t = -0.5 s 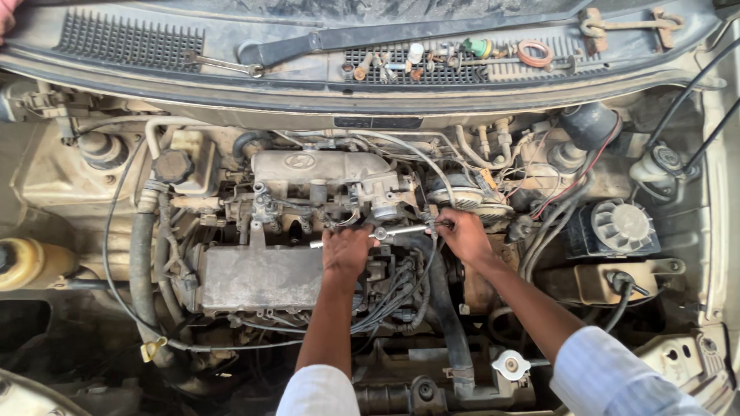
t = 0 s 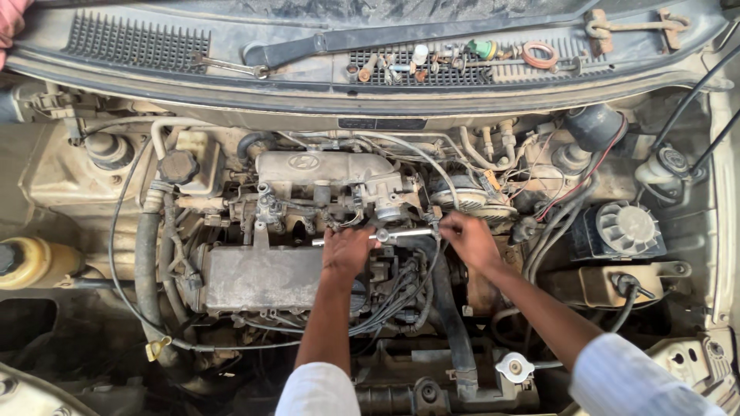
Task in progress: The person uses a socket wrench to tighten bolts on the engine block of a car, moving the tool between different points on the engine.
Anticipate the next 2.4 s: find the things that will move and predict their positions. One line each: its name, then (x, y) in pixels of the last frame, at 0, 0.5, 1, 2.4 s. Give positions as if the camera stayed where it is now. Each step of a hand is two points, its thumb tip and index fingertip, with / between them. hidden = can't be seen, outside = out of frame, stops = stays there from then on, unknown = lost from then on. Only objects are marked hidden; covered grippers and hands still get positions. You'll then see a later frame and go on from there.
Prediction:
left hand: (375, 244)/(370, 232) (376, 253)/(370, 237) (370, 243)/(374, 222) (364, 234)/(367, 224)
right hand: (440, 235)/(440, 234) (438, 257)/(442, 257) (435, 246)/(436, 245) (438, 245)/(436, 245)

